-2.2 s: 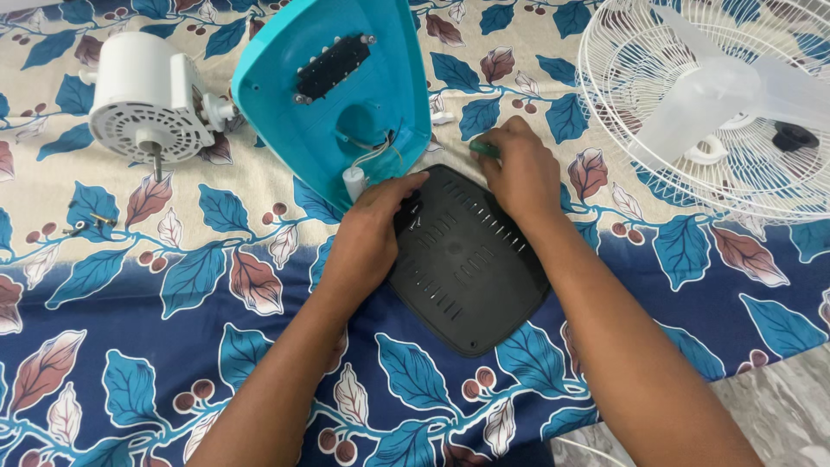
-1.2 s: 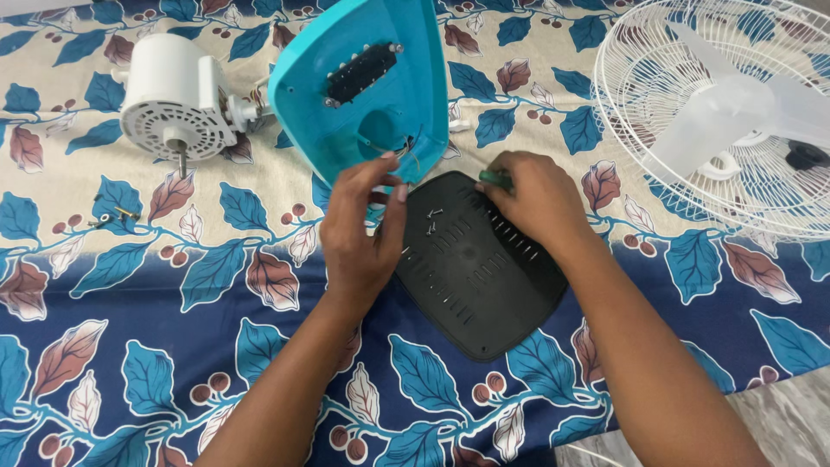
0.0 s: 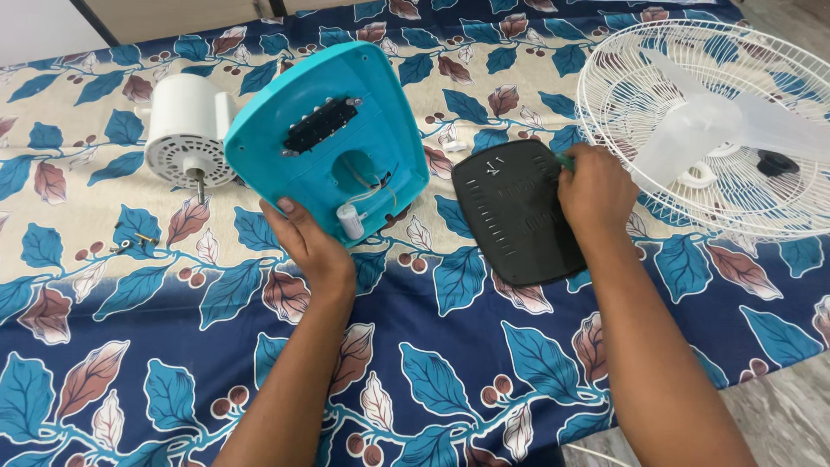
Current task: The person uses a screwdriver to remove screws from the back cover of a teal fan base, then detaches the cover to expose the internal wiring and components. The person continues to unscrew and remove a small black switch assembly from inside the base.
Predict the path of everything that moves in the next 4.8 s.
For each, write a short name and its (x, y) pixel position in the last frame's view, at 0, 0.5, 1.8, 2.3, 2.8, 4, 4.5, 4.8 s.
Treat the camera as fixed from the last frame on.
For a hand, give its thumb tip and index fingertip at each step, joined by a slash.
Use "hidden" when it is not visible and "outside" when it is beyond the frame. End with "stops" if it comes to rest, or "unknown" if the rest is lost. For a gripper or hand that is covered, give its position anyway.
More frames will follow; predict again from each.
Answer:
teal fan base: (329, 143) (329, 141) (428, 179) (427, 208) (379, 154) (347, 147) stops
black vented cover plate: (521, 213) (531, 212) (550, 197) stops
green-handled screwdriver: (565, 162) (507, 199) (516, 182) (530, 169) (521, 189) (409, 217) (375, 237) (375, 234)
left hand: (282, 203)/(272, 182) (282, 201)/(274, 176) (457, 274)/(452, 241) (343, 243)/(359, 152) (295, 194)/(281, 159) (329, 226)/(328, 200) stops
right hand: (567, 171)/(571, 156) (484, 224)/(507, 184) (475, 178)/(475, 169) (499, 160)/(500, 147) (517, 165)/(489, 157) (402, 212)/(402, 212) (375, 247)/(358, 218) (377, 246)/(357, 217)

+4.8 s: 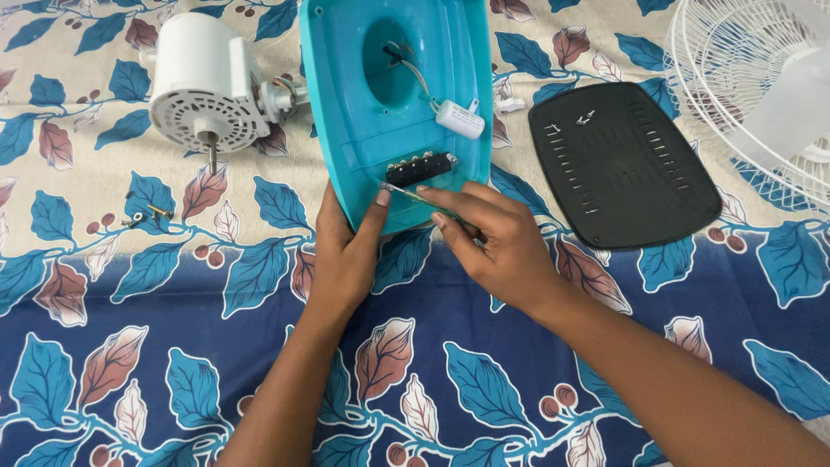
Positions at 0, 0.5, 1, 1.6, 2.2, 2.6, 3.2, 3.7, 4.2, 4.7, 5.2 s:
teal fan base: (398, 104) (403, 104) (406, 107) (405, 109) (407, 113) (410, 116) (414, 117) (416, 117) (417, 106) stops
right hand: (440, 223)/(419, 188) (445, 222)/(425, 188) (441, 225)/(423, 191) (443, 224)/(422, 194) (436, 225)/(430, 200) (439, 230)/(423, 200) (440, 225)/(431, 203) (441, 224)/(429, 199) (455, 231)/(426, 195) (443, 225)/(434, 200) (451, 227)/(427, 208)

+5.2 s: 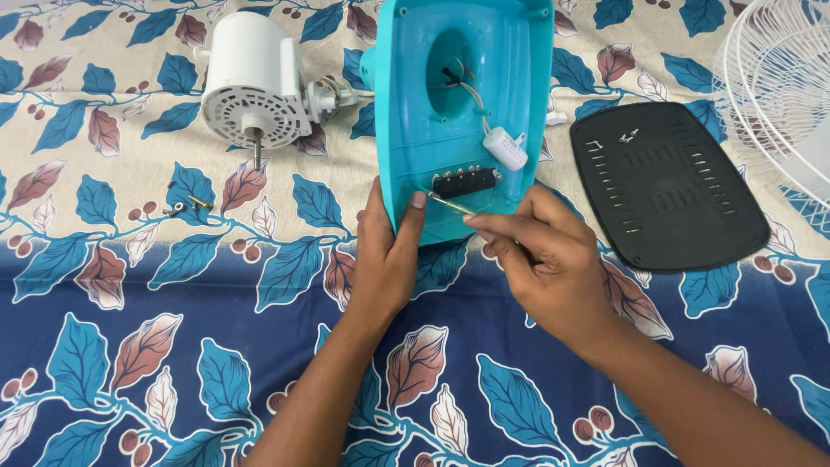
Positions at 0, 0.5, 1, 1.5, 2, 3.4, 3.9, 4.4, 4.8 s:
green-handled screwdriver: (477, 218) (490, 222) (483, 215) (493, 225) (496, 223) (479, 213) (490, 214) (479, 212) (492, 219)
left hand: (422, 194)/(418, 182) (425, 193)/(421, 180) (423, 194)/(421, 177) (426, 196)/(423, 183) (426, 196)/(422, 182) (426, 195)/(420, 183) (425, 194)/(419, 181) (424, 194)/(418, 179) (436, 203)/(428, 172)
right hand: (491, 236)/(470, 216) (487, 232)/(478, 206) (495, 231)/(476, 204) (487, 233)/(477, 216) (492, 226)/(481, 212) (501, 238)/(474, 202) (509, 238)/(476, 207) (496, 236)/(481, 206) (495, 244)/(474, 235)

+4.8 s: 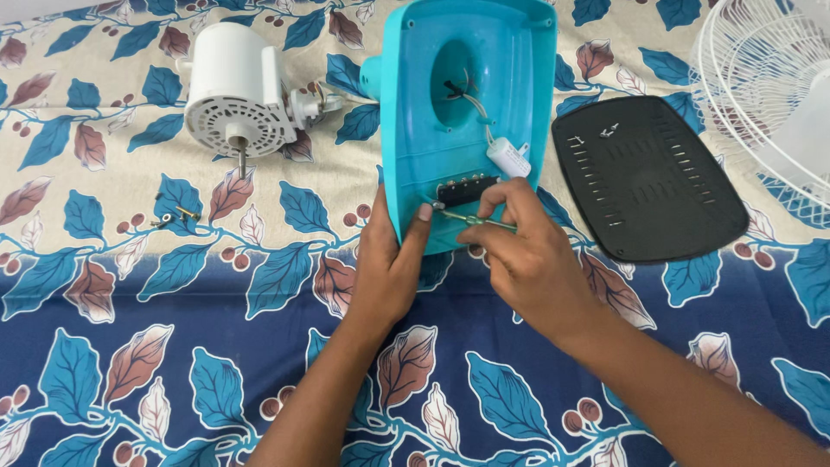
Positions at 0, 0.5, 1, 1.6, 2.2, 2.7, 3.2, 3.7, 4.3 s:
teal fan base: (467, 121) (464, 121) (462, 121) (463, 121) (468, 122) (468, 121) (462, 117) (427, 111) (427, 112)
green-handled screwdriver: (482, 222) (501, 211) (496, 212) (485, 211) (494, 212) (500, 206) (501, 207) (483, 196) (474, 203)
left hand: (427, 208)/(417, 178) (420, 203)/(416, 189) (419, 204)/(413, 191) (420, 203)/(414, 188) (425, 205)/(412, 175) (426, 203)/(410, 169) (419, 201)/(411, 182) (400, 188)/(391, 188) (401, 189)/(393, 183)
right hand: (486, 247)/(465, 238) (491, 223)/(495, 206) (493, 222)/(492, 205) (504, 211)/(485, 178) (494, 218)/(500, 202) (511, 205)/(523, 194) (514, 202)/(522, 190) (503, 211)/(502, 187) (495, 218)/(491, 194)

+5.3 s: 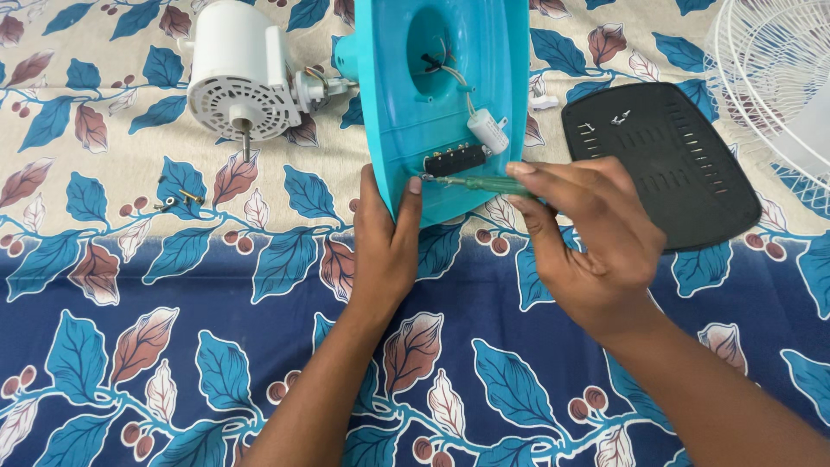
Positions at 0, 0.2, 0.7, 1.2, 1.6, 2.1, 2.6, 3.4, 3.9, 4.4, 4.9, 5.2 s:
green-handled screwdriver: (490, 184) (485, 192) (491, 186) (471, 221) (502, 179) (499, 178) (499, 179) (491, 198) (479, 196) (479, 195) (479, 199) (474, 193)
right hand: (514, 196)/(519, 174) (500, 210)/(526, 188) (519, 201)/(536, 179) (476, 231)/(485, 208) (540, 181)/(555, 162) (531, 186)/(549, 162) (532, 184)/(551, 163) (500, 208)/(518, 192) (490, 213)/(476, 192) (509, 229)/(472, 190) (484, 220)/(475, 191) (491, 213)/(475, 189)

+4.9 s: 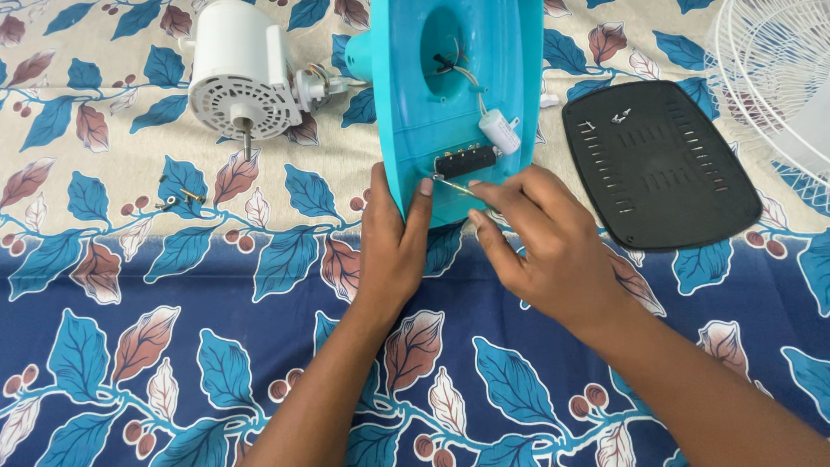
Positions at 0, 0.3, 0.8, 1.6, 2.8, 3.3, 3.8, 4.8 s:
teal fan base: (455, 97) (454, 98) (454, 98) (452, 97) (467, 101) (464, 102) (466, 99) (476, 102)
right hand: (485, 217)/(476, 189) (491, 211)/(475, 186) (490, 216)/(469, 188) (500, 219)/(463, 193) (496, 210)/(470, 186) (483, 206)/(475, 188) (498, 206)/(473, 185) (488, 208)/(479, 186)

